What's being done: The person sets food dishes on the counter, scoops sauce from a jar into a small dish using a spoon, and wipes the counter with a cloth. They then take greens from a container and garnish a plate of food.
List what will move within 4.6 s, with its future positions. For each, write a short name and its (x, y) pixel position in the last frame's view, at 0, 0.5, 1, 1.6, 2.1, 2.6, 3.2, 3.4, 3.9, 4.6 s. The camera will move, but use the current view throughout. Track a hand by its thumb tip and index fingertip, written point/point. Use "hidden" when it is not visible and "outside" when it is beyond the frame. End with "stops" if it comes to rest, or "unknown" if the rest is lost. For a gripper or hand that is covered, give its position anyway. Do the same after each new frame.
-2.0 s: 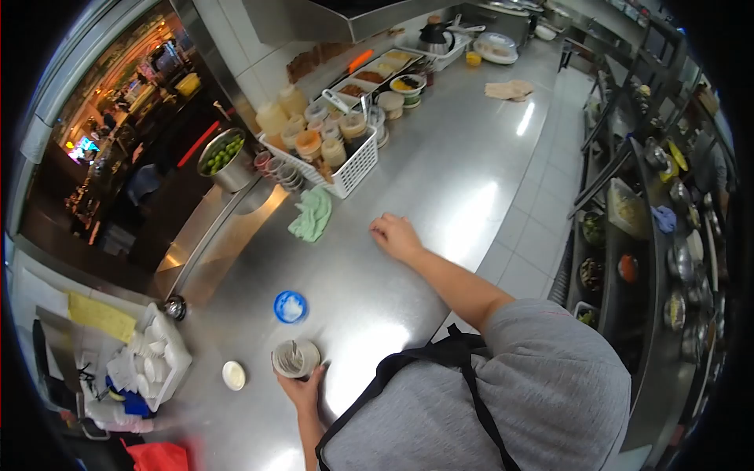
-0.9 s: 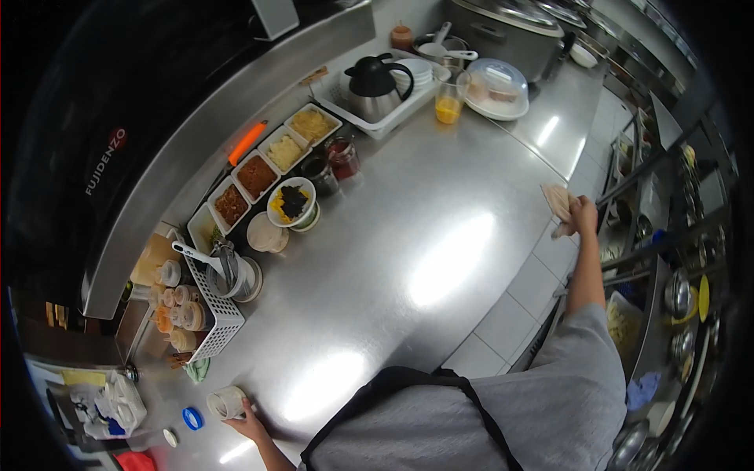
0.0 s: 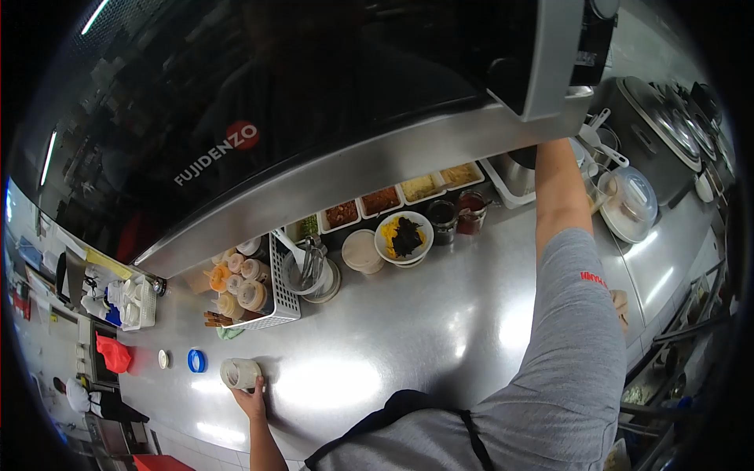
blue jar lid: (197, 360) (197, 360) (197, 360) (197, 360) (197, 360) (197, 360) (197, 360) (197, 360) (253, 420) (363, 359)
small white sauce dish: (164, 359) (164, 359) (164, 359) (164, 359) (164, 359) (164, 359) (159, 319) (158, 310) stops
small clear plastic cup with hinged lid: hidden hidden hidden (575, 152) (343, 385) (293, 346) (293, 346) (293, 346) (293, 346) (283, 352)
left hand: (261, 378)/(229, 371) (261, 376)/(233, 371) (259, 377)/(231, 372) (259, 380)/(223, 373) (272, 405)/(229, 399) (190, 393)/(169, 395) (155, 333)/(164, 330) (176, 354)/(170, 335) (249, 439)/(233, 398) (248, 395)/(223, 358)
right hand: (524, 112)/(535, 103) (531, 113)/(539, 106) (540, 111)/(547, 105) (577, 159)/(591, 140) (339, 401)/(336, 391) (314, 384)/(310, 362) (307, 384)/(304, 369) (307, 385)/(303, 370) (258, 440)/(242, 411) (270, 374)/(257, 347)

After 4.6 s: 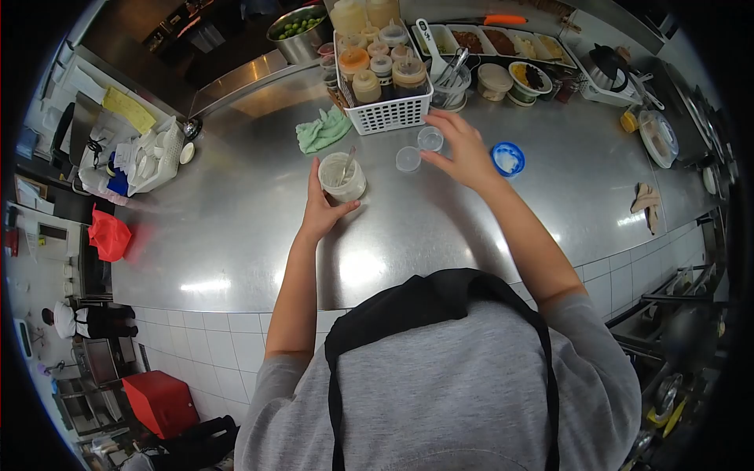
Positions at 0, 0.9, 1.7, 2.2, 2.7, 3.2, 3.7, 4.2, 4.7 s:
clear jar of white sauce: (342, 178) (395, 161) (437, 168) (417, 166) (418, 179) (401, 187) (407, 188) (427, 190) (448, 158)
metal spoon: (346, 167) (404, 148) (451, 156) (434, 153) (433, 169) (414, 176) (421, 178) (438, 198) (460, 158)
small clear plastic cup with hinged lid: (430, 139) (450, 151) (483, 199) (483, 199) (478, 200) (480, 176) (505, 130) stops
left hand: (360, 202)/(323, 160) (411, 185)/(380, 146) (442, 194)/(417, 145) (430, 192)/(402, 150) (427, 201)/(397, 161) (412, 210)/(381, 171) (417, 210)/(390, 170) (434, 213)/(412, 163) (434, 187)/(418, 156)
right hand: (426, 152)/(430, 112) (465, 169)/(461, 153) (472, 173)/(480, 138) (511, 163)/(516, 151) (476, 218)/(478, 179) (491, 167)/(487, 167) (506, 175)/(515, 166) (447, 203)/(445, 192) (470, 189)/(486, 158)

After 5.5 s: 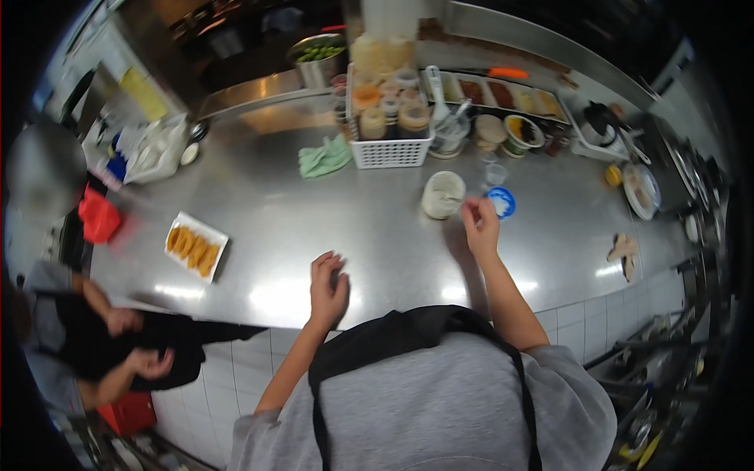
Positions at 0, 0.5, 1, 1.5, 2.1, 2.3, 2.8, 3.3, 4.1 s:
white bowl of yellow and black toppings: (523, 131) (523, 131) (492, 128) stops
round container of greens: (516, 147) (516, 147) (516, 147) (516, 147) (516, 147) (516, 147) (515, 139) (530, 178) (530, 185)
left hand: (343, 275)/(340, 259) (347, 262)/(345, 249) (349, 257)/(348, 246) (350, 256)/(351, 246) (352, 256)/(353, 245) (351, 256)/(353, 246) (352, 256)/(353, 246) (360, 242)/(360, 225) (526, 183)/(536, 172)
right hand: (466, 207)/(466, 204) (539, 143)/(538, 151) (511, 134)/(507, 140) (505, 140)/(503, 142) (509, 140)/(500, 141) (503, 140)/(499, 143) (521, 146)/(527, 146) (539, 187)/(541, 187) (565, 178)/(566, 179)

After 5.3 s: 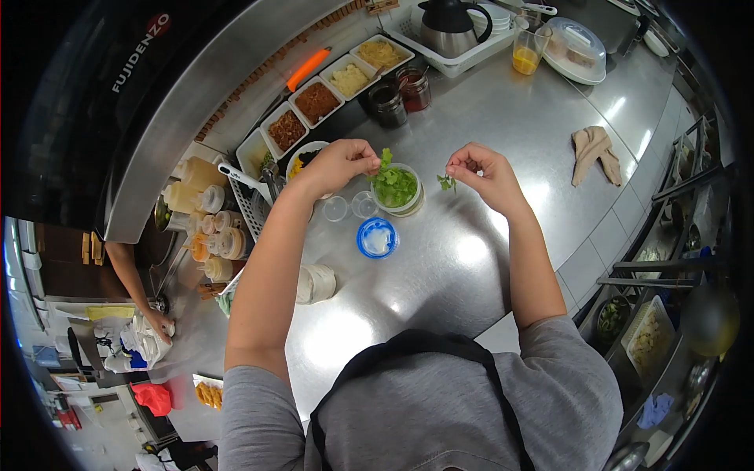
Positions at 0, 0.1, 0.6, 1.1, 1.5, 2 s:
small green herb sprig: (447, 181) (446, 177) (429, 179) (413, 181) (379, 169) hidden
leafy green herb sprig: (384, 167) (387, 169) (383, 180) (362, 162) (324, 197) (192, 362)
left hand: (380, 164)/(374, 170) (380, 163)/(376, 170) (378, 174)/(376, 181) (344, 158)/(347, 163) (301, 200)/(304, 207) (195, 376)/(198, 373)
right hand: (449, 171)/(453, 171) (448, 170)/(452, 170) (406, 181)/(412, 176) (405, 194)/(409, 189) (382, 164)/(387, 159) (397, 181)/(399, 177)

